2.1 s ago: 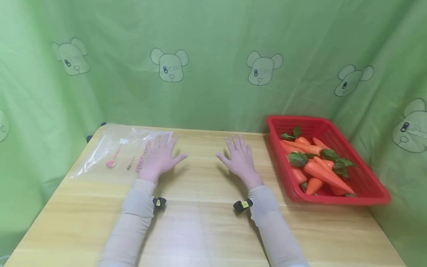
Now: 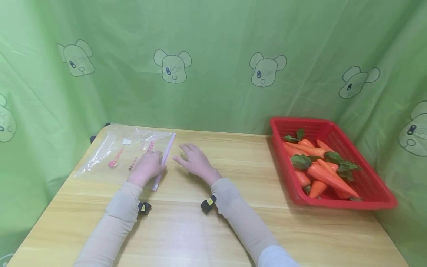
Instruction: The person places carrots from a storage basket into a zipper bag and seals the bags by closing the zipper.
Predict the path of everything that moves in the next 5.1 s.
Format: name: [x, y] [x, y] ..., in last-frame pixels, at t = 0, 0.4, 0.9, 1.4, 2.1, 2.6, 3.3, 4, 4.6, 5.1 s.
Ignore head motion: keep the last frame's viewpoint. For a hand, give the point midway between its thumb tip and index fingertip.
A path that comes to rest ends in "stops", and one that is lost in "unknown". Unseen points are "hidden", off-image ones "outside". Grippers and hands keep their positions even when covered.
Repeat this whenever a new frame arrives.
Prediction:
clear plastic zipper bag: [126, 156] [125, 154] [127, 151] [133, 148] [139, 147] [148, 144] [158, 143] [159, 136] [166, 135] [172, 138]
left hand: [175, 162] [171, 154] [166, 148] [170, 144] [177, 142] [179, 137] [183, 127] [178, 117] [159, 111] [163, 112]
right hand: [188, 150] [185, 150] [183, 149] [183, 147] [186, 144] [190, 137] [197, 124] [206, 130] [223, 131] [231, 134]

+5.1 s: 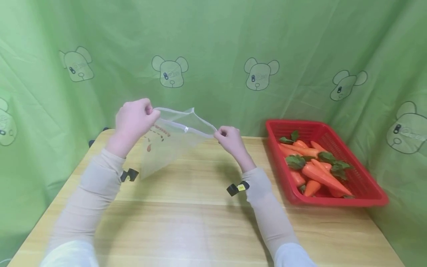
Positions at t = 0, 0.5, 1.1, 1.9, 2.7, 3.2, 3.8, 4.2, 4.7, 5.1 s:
clear plastic zipper bag: [170, 139] [179, 137] [195, 140] [206, 144] stops
orange carrot with green leaves: [322, 177] [322, 177] [322, 177] [322, 177] [322, 177] [322, 177] [316, 173] [316, 173] [316, 172] [318, 167]
left hand: [161, 115] [185, 113] [211, 117] [225, 121] stops
right hand: [227, 136] [229, 138] [241, 142] [265, 139] [305, 144] [313, 158] [313, 165] [313, 165] [313, 160] [318, 148]

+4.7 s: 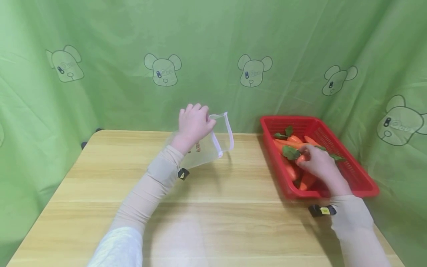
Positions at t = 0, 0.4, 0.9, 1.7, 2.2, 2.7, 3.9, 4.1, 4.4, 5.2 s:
orange carrot with green leaves: [310, 167] [312, 161] [309, 152] [291, 130] [274, 122] [253, 121] [221, 137] [211, 142] [197, 146] [194, 145]
right hand: [308, 155] [312, 143] [319, 129] [316, 112] [300, 106] [280, 106] [246, 128] [246, 129] [248, 129] [285, 121]

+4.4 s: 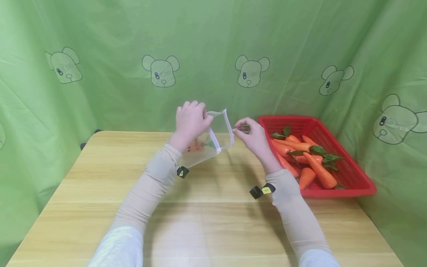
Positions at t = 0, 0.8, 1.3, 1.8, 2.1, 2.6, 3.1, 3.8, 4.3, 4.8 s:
orange carrot with green leaves: [321, 171] [321, 171] [321, 171] [321, 171] [321, 171] [316, 169] [313, 165] [317, 161] [318, 148] [315, 139]
right hand: [245, 128] [282, 120] [310, 128] [325, 142] [325, 150] [323, 162] [320, 162] [327, 151] [335, 138] [339, 132]

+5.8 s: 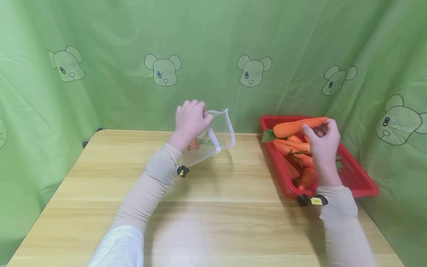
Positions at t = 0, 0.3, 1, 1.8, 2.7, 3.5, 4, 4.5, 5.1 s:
orange carrot with green leaves: [298, 127] [287, 122] [261, 123] [236, 133] [201, 152] [194, 153] stops
right hand: [318, 123] [307, 119] [280, 119] [257, 125] [248, 130] [295, 124] [316, 130] [324, 145] [325, 157]

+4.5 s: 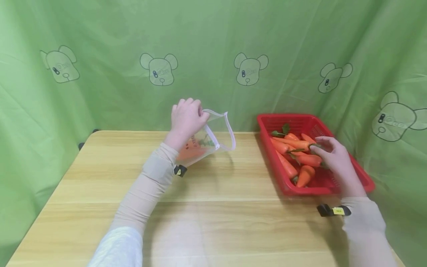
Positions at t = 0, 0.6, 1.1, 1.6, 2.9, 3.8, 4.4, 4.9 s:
orange carrot with green leaves: [307, 159] [307, 159] [306, 159] [304, 157] [302, 137] [265, 130] [235, 137] [220, 141]
right hand: [321, 142] [322, 154] [319, 159] [315, 156] [327, 140] [288, 130] [261, 130] [248, 133]

